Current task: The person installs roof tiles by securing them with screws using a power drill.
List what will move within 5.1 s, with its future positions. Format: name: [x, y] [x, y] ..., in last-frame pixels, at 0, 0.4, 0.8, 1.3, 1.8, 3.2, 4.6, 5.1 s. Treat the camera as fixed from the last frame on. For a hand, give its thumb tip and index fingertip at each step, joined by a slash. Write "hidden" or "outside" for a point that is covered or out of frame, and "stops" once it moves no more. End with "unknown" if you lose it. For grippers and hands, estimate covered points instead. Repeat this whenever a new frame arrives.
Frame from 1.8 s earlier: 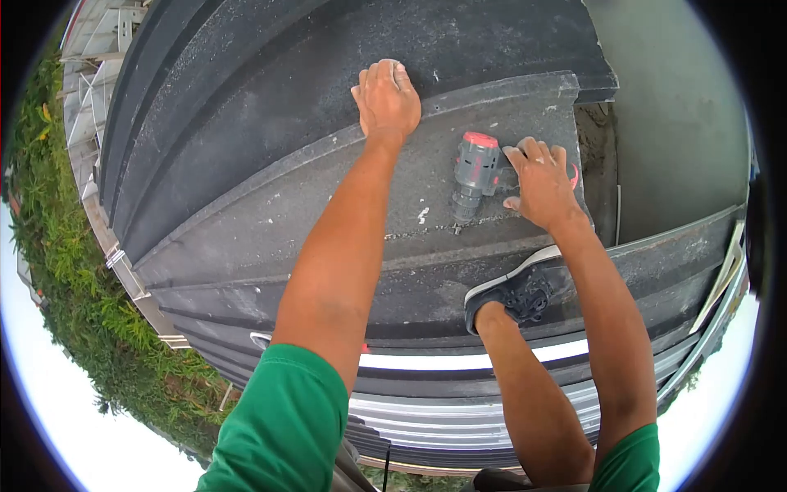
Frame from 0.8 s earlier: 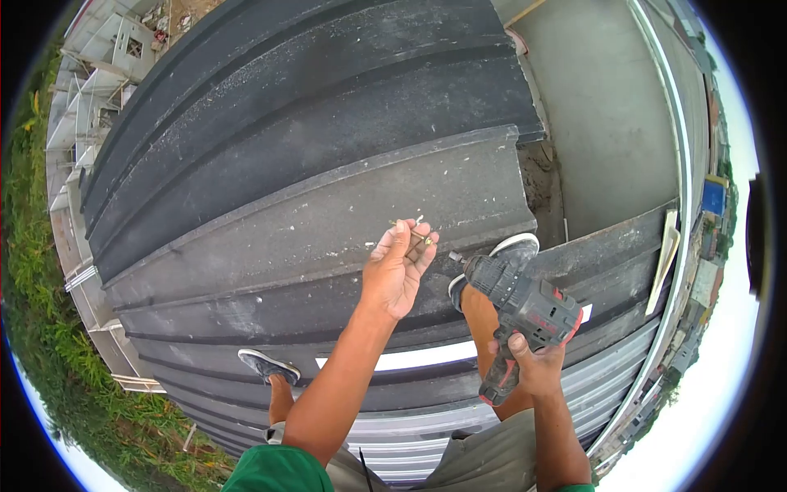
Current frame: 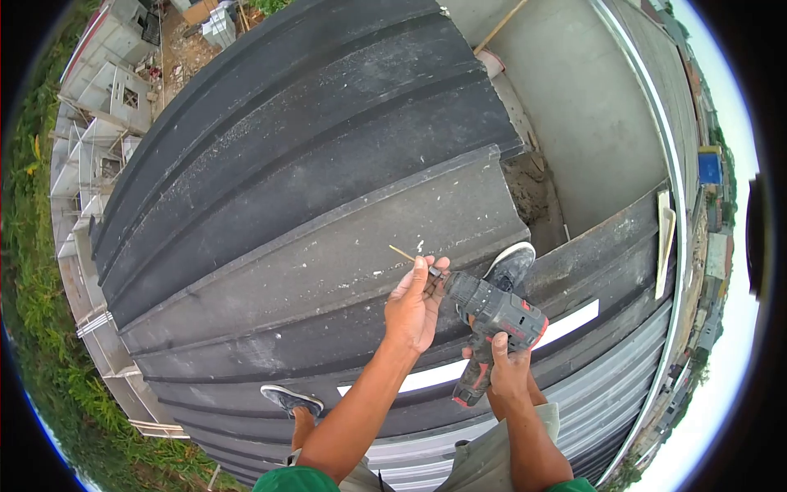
grey and red cordless drill: [498, 317] [533, 324] [579, 260] [537, 208] [450, 144] [423, 154] [406, 158] [404, 158]
long brass roofing screw: [405, 255] [435, 233] [511, 192] [495, 207] [428, 159] [410, 163] [403, 165] [401, 166]
left hand: [419, 259]/[429, 260] [442, 243]/[458, 246] [466, 221]/[450, 196] [428, 187]/[415, 164] stops
right hand: [494, 335]/[487, 321] [498, 347]/[501, 309] [575, 294]/[553, 270] [558, 255]/[554, 249] [471, 185]/[471, 158] [451, 185]/[446, 157] [441, 184]/[425, 154] [438, 182]/[425, 157]

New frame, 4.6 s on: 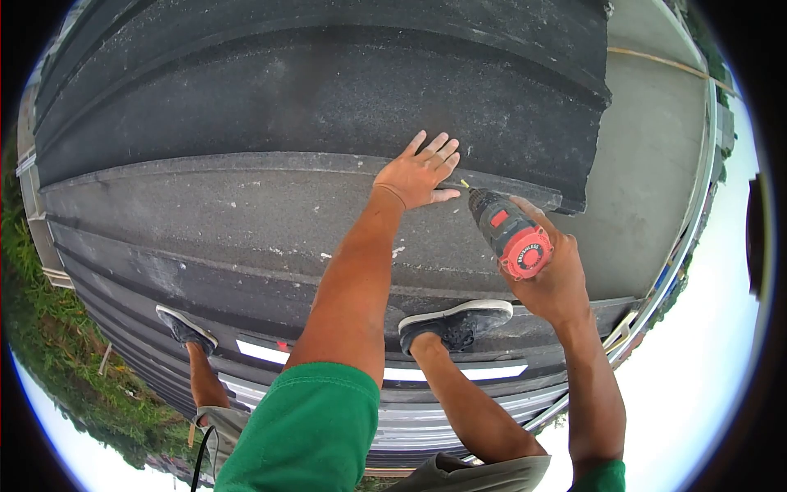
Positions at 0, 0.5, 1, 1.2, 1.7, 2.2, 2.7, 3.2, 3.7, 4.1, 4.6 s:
grey and red cordless drill: [512, 235] [510, 229] [511, 226] [508, 228] [511, 224] [513, 223] [504, 229] [506, 220] stops
right hand: [505, 264]/[515, 200] [505, 260]/[510, 202] [502, 255]/[507, 200] [500, 255]/[504, 200] [499, 252]/[505, 192] [501, 248]/[506, 194] [494, 253]/[499, 197] [495, 246]/[499, 191] [495, 242]/[500, 189] [493, 246]/[498, 190] [498, 240]/[499, 189]

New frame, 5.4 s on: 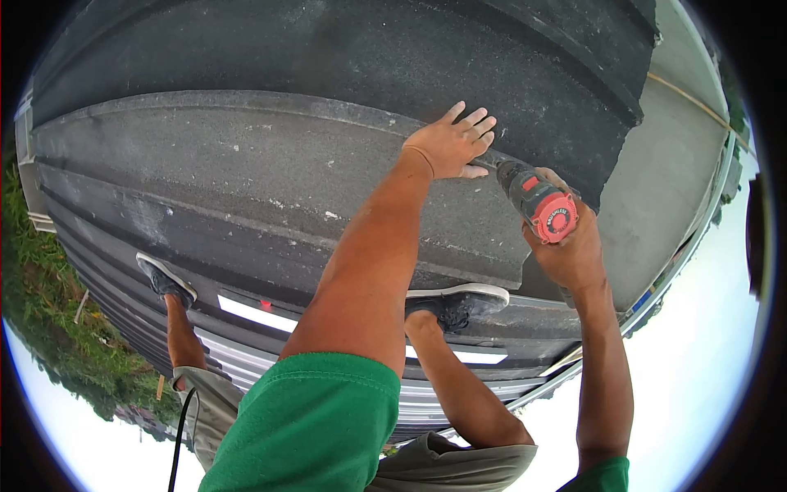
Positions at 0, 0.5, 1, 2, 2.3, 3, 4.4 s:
grey and red cordless drill: [541, 202] [543, 195] [547, 198] [544, 197] [545, 195] [546, 193] [583, 319]
right hand: [531, 221]/[538, 177] [534, 220]/[538, 174] [533, 221]/[541, 179] [527, 216]/[532, 178] [527, 216]/[533, 180] [526, 215]/[533, 185] [550, 330]/[575, 304]

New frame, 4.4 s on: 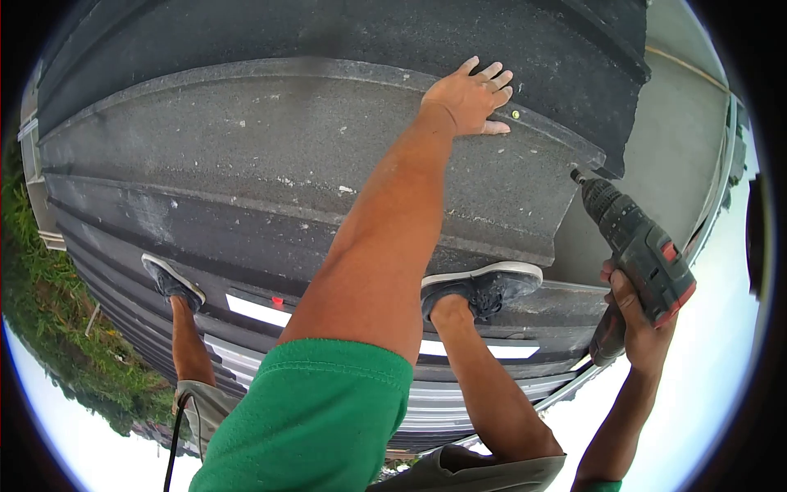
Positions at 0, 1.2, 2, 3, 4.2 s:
grey and red cordless drill: [644, 258] [137, 436] [159, 466] outside outside
left hand: [512, 133]/[514, 90] [138, 438]/[132, 422] [158, 473]/[163, 469] outside outside
right hand: [611, 277]/[630, 246] [142, 449]/[132, 420] [164, 471]/[175, 469] outside outside

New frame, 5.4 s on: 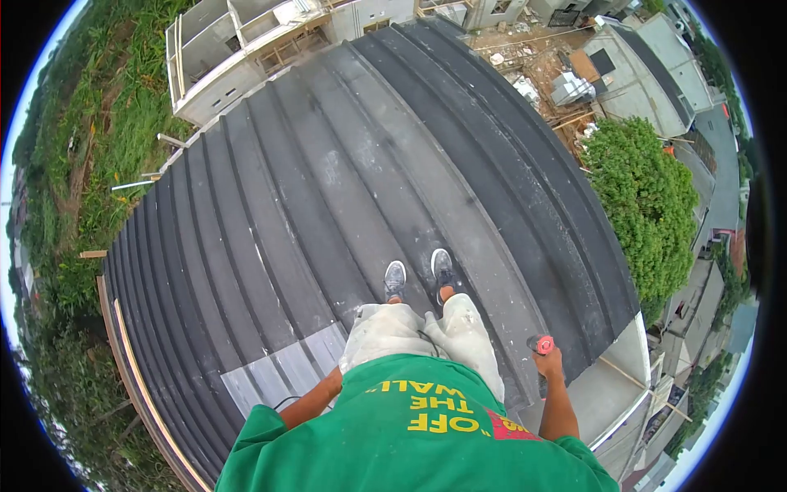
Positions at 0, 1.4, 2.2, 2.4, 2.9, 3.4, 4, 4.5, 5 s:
grey and red cordless drill: [541, 344] [513, 320] [507, 283] [492, 267] [424, 141] [304, 78] [285, 77] [280, 64] [265, 99]
left hand: [352, 398]/[349, 392] [423, 290]/[403, 298] [385, 221]/[370, 230] [347, 178]/[337, 187] [315, 157]/[308, 167] [274, 134]/[271, 144] [277, 74]/[290, 78] [270, 57]/[280, 60] [266, 86]/[269, 91]
right hand: [534, 353]/[541, 347] [502, 327]/[503, 327] [499, 289]/[503, 287] [482, 269]/[486, 268] [420, 154]/[428, 153] [308, 91]/[313, 77] [288, 80]/[286, 66] [388, 79]/[399, 82] [389, 147]/[394, 154]

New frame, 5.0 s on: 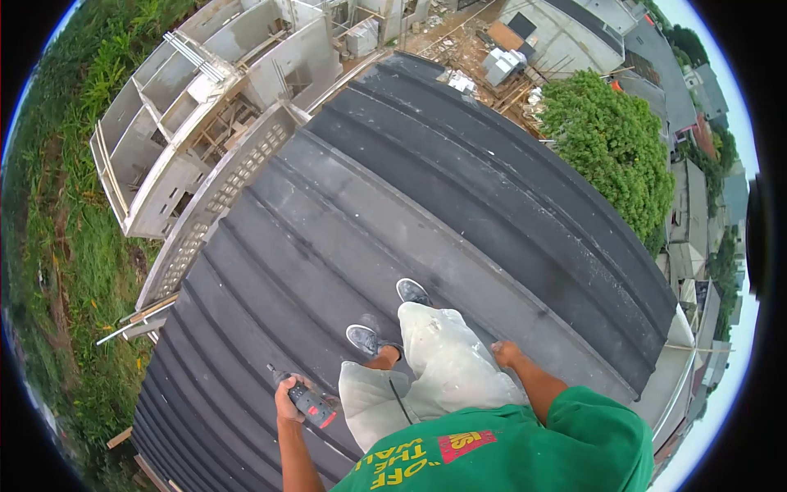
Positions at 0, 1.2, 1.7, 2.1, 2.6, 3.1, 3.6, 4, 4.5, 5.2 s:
grey and red cordless drill: [309, 403] [352, 278] [351, 288] [351, 288] [351, 288] [351, 288] [347, 293] [344, 297] [340, 302] [338, 304]
left hand: [291, 379]/[300, 382] [361, 258]/[349, 250] [419, 225]/[426, 216] [420, 221]/[427, 212] [414, 231]/[423, 217] [394, 258]/[393, 246] [396, 245]/[396, 234] [372, 253]/[368, 250] [353, 293]/[337, 299] [344, 295]/[331, 301]
right hand: [490, 348]/[493, 347] [451, 235]/[452, 233] [445, 228]/[446, 217] [446, 229]/[438, 215] [440, 233]/[448, 221] [432, 225]/[439, 215] [432, 221]/[435, 213] [432, 223]/[433, 215] [429, 229]/[433, 219] [426, 281]/[430, 271]

